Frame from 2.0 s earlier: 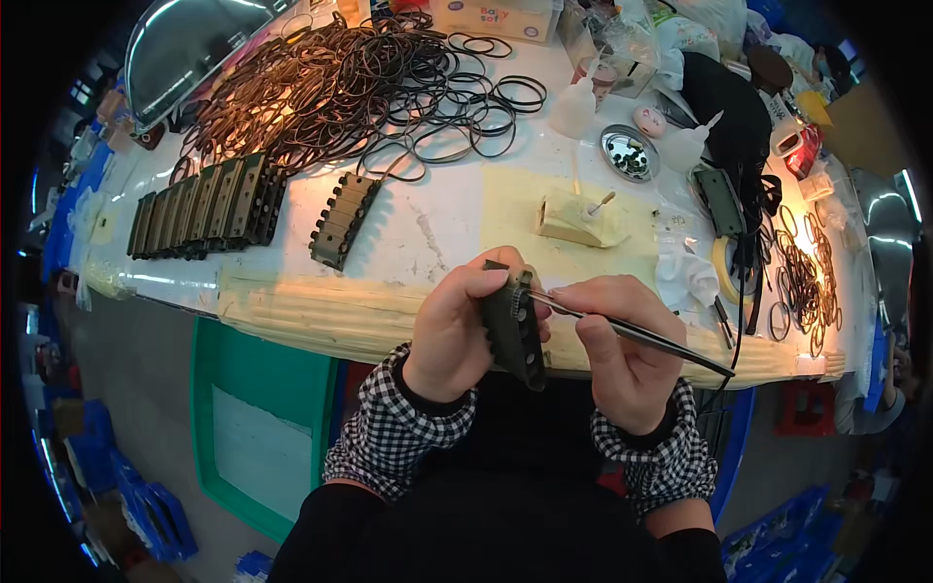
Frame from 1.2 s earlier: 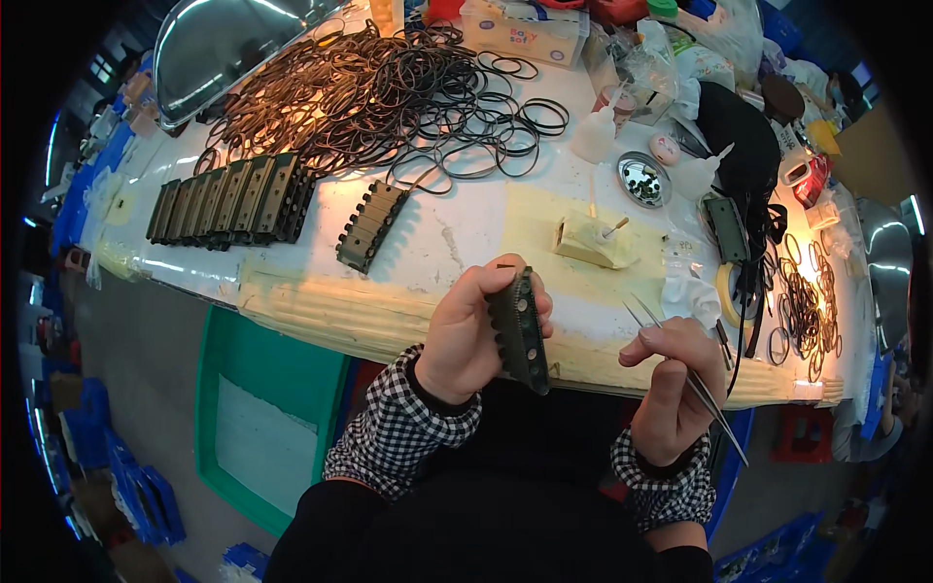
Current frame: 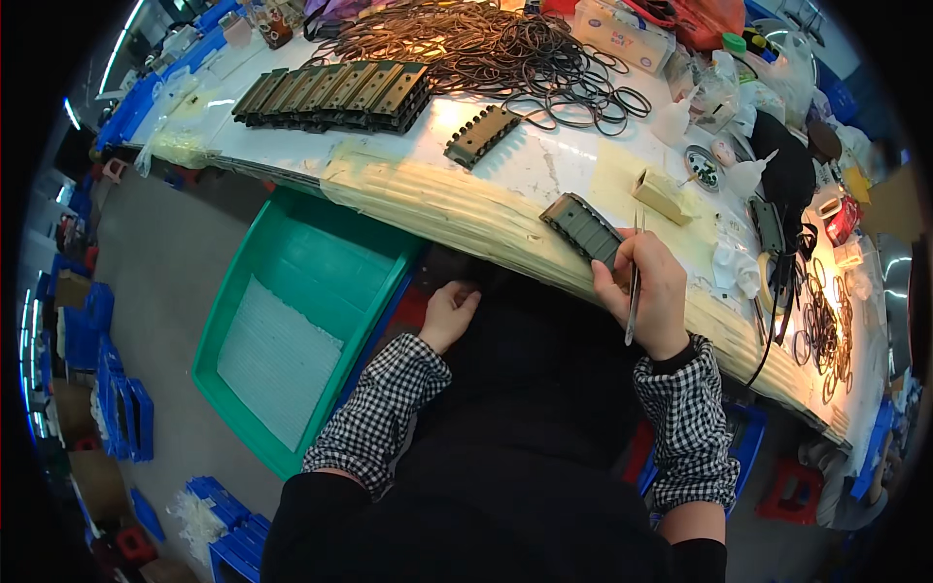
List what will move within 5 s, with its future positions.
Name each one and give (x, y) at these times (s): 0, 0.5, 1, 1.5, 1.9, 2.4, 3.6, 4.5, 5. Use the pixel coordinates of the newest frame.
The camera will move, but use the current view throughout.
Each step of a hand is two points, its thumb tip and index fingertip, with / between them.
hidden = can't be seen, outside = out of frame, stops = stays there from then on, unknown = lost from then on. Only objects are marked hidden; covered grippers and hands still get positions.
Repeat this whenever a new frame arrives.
dark green toy tank chassis: (586, 233) (579, 235) (581, 238) (580, 236) (579, 229) (586, 228) (605, 235) (586, 236) (579, 238)
metal tweezers: (634, 283) (626, 285) (627, 285) (628, 284) (630, 280) (637, 278) (648, 269) (634, 284) (627, 285)
left hand: (475, 295)/(473, 286) (470, 223)/(464, 210) (475, 226)/(468, 216) (476, 226)/(471, 218) (450, 265)/(455, 257) (409, 290)/(427, 267) (414, 286)/(438, 270) (490, 240)/(483, 229) (493, 232)/(483, 220)

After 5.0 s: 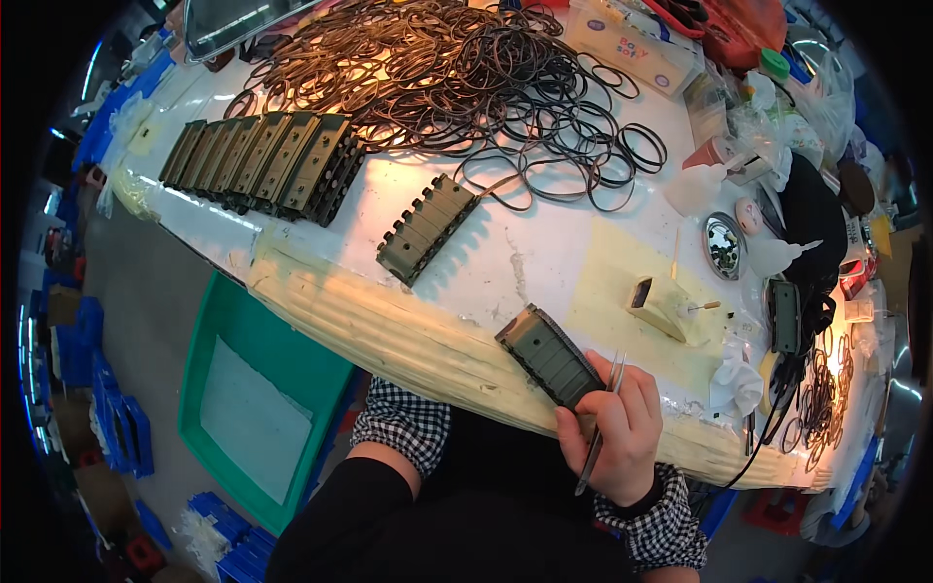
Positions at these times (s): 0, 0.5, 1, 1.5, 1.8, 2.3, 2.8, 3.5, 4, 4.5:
dark green toy tank chassis: (551, 359) (547, 361) (545, 358) (546, 359) (552, 365) (431, 291) (445, 297) (436, 292) (437, 292) (396, 330)
metal tweezers: (601, 426) (598, 428) (595, 425) (598, 424) (608, 434) (524, 359) hidden hidden hidden (658, 158)
left hand: (466, 273)/(455, 258) (471, 272)/(458, 255) (476, 274)/(462, 254) (485, 311)/(475, 279) (471, 494)/(501, 448) (387, 255)/(426, 222) (405, 265)/(440, 230) (394, 256)/(430, 221) (394, 256)/(431, 222) (354, 283)/(419, 218)
right hand: (566, 408)/(590, 406) (564, 411)/(585, 405) (561, 410)/(583, 404) (560, 412)/(588, 404) (558, 417)/(593, 417) (456, 345)/(493, 290) (440, 55)/(434, 55) (502, 27)/(511, 29) (502, 1)/(512, 4) (563, 123)/(568, 105)

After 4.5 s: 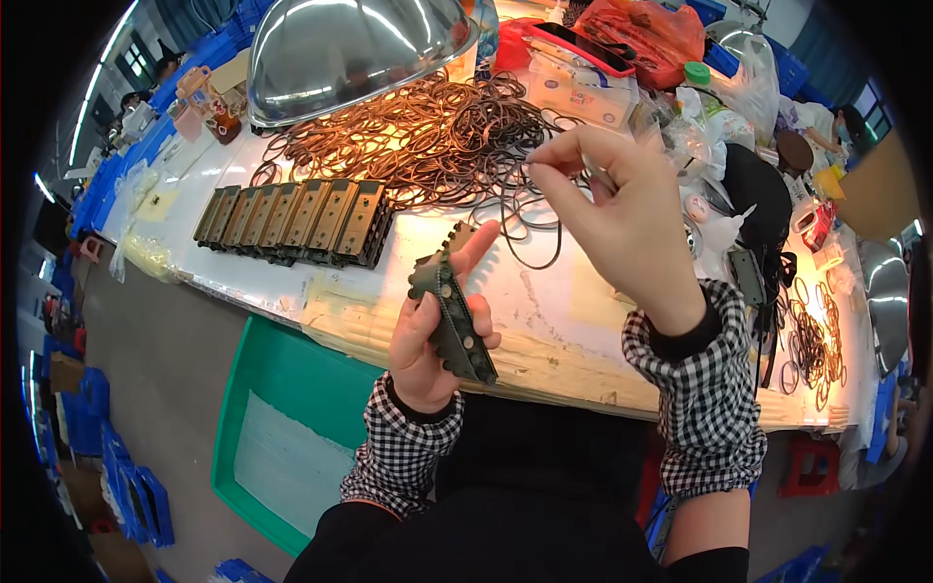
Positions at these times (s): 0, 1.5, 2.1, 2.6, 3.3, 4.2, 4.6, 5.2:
dark green toy tank chassis: (453, 321) (511, 315) (524, 305) (534, 312) (532, 318) (516, 313) (520, 311) (501, 293)
metal tweezers: (598, 181) (671, 290) (669, 301) (666, 306) (672, 303) (673, 295) (657, 304) (662, 301)
black rubber track loop: (531, 219) (582, 285) (587, 287) (592, 290) (602, 289) (592, 289) (583, 302) (592, 270)
left hand: (421, 291)/(461, 244) (478, 277)/(534, 246) (498, 272)/(543, 245) (506, 290)/(555, 273) (499, 287)/(569, 263) (483, 281)/(553, 242) (491, 276)/(550, 244) (456, 242)/(522, 230)
right hand: (542, 172)/(543, 161) (625, 268)/(600, 264) (621, 285)/(605, 283) (621, 285)/(603, 282) (632, 269)/(612, 290) (629, 272)/(607, 287) (607, 300)/(585, 302) (607, 296)/(602, 289)

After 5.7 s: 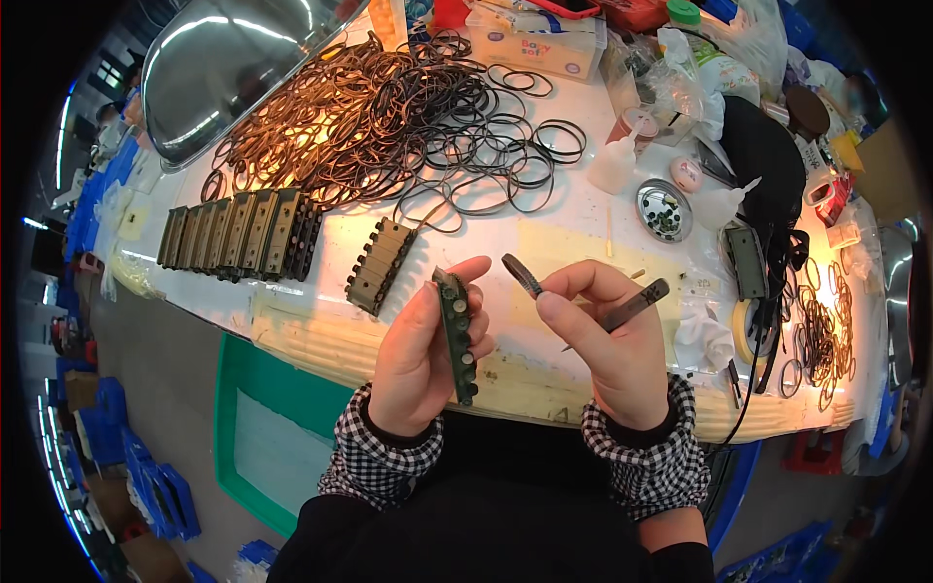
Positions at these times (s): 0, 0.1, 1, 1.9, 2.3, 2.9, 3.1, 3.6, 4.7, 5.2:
dark green toy tank chassis: (456, 335) (468, 343) (473, 331) (478, 332) (484, 331) (488, 341) (490, 354) (488, 372) (490, 358) (515, 348)
metal tweezers: (617, 316) (604, 324) (581, 338) (568, 352) (546, 368) (603, 345) (593, 333) (588, 354) (579, 377) (586, 373)
black rubber track loop: (525, 278) (509, 289) (502, 294) (515, 298) (524, 312) (525, 314) (528, 331) (530, 355) (526, 352) (534, 345)
left hand: (419, 282)/(481, 261) (439, 294)/(486, 268) (487, 314)/(475, 262) (479, 304)/(483, 261) (485, 297)/(483, 259) (473, 283)/(527, 283) (478, 294)/(536, 304) (495, 329)/(539, 339) (497, 314)/(536, 314) (505, 314)/(504, 247)
right hand: (540, 306)/(538, 296) (528, 314)/(526, 306) (511, 321)/(516, 313) (506, 333)/(519, 324) (504, 329)/(524, 329) (539, 299)/(544, 276) (539, 299)/(534, 262) (524, 322)/(524, 305) (524, 332)/(527, 309) (533, 326)/(527, 300)

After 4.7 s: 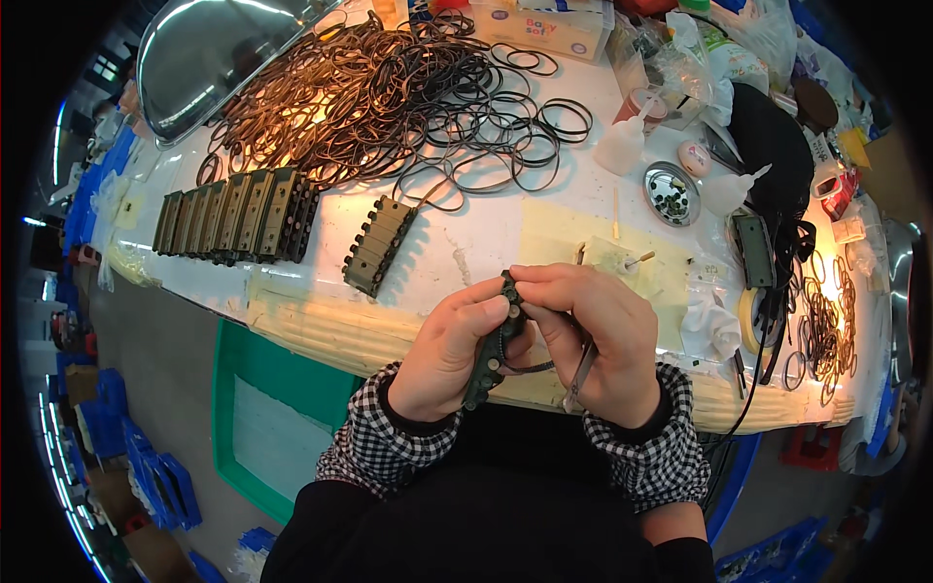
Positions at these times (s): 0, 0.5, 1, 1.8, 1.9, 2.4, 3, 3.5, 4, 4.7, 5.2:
dark green toy tank chassis: (493, 341) (519, 330) (522, 327) (498, 300) (491, 294) (496, 291) (491, 283) (493, 284) (488, 276) stops
metal tweezers: (586, 361) (593, 358) (598, 358) (569, 374) (560, 378) (587, 380) (569, 376) (543, 410) (577, 374) (579, 330) (583, 339)
black rubber track loop: (531, 335) (539, 327) (541, 321) (520, 293) (510, 288) (509, 290) (500, 282) (500, 284) (496, 275) stops
left hand: (500, 295)/(541, 296) (509, 295)/(508, 226) (510, 295)/(520, 254) (476, 256)/(484, 234) (463, 250)/(471, 228) (466, 247)/(478, 226) (457, 240)/(466, 218) (459, 235)/(466, 215) (455, 234)/(457, 205) (481, 255)/(455, 191) (472, 258)/(442, 185)
right hand: (529, 314)/(532, 289) (538, 308)/(533, 280) (542, 307)/(534, 281) (529, 329)/(528, 305) (529, 338)/(530, 317) (525, 351)/(527, 334) (522, 350)/(525, 330) (536, 361)/(519, 336) (515, 341)/(529, 311) (527, 320)/(531, 329) (527, 319)/(530, 324)

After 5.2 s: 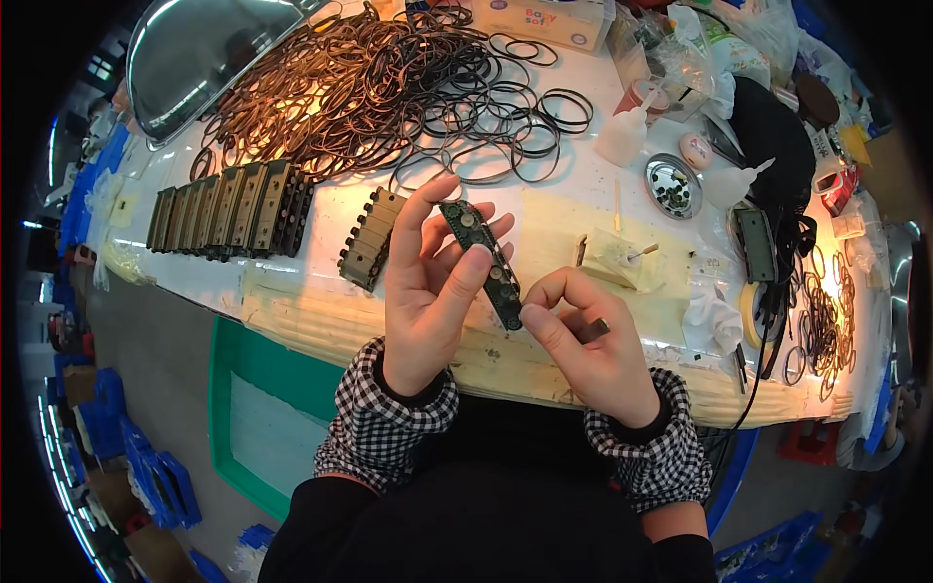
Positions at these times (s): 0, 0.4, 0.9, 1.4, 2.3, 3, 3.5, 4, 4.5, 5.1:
dark green toy tank chassis: (485, 262) (501, 273) (505, 281) (501, 277) (538, 323) (522, 299) (520, 308) (522, 308) (541, 303) (537, 317)
metal tweezers: (586, 334) (596, 329) (600, 324) (597, 329) (631, 321) (635, 327) (625, 342) (624, 338) (634, 331) (636, 325)
black rubber track loop: (496, 261) (510, 272) (514, 280) (509, 276) (547, 323) (530, 296) (528, 304) (530, 305) (543, 308) (546, 310)
left hand: (473, 250)/(442, 174) (504, 272)/(469, 183) (504, 277)/(485, 187) (501, 270)/(477, 185) (536, 324)/(549, 228) (534, 316)/(539, 266) (533, 322)/(530, 285) (531, 321)/(529, 289) (544, 337)/(539, 303) (547, 315)/(542, 242)
right hand: (529, 313)/(532, 318) (529, 313)/(533, 312) (528, 322)/(533, 327) (526, 331)/(533, 330) (573, 285)/(557, 254) (568, 306)/(565, 287) (560, 316)/(560, 294) (559, 317)/(559, 294) (566, 318)/(570, 297) (563, 307)/(566, 293)

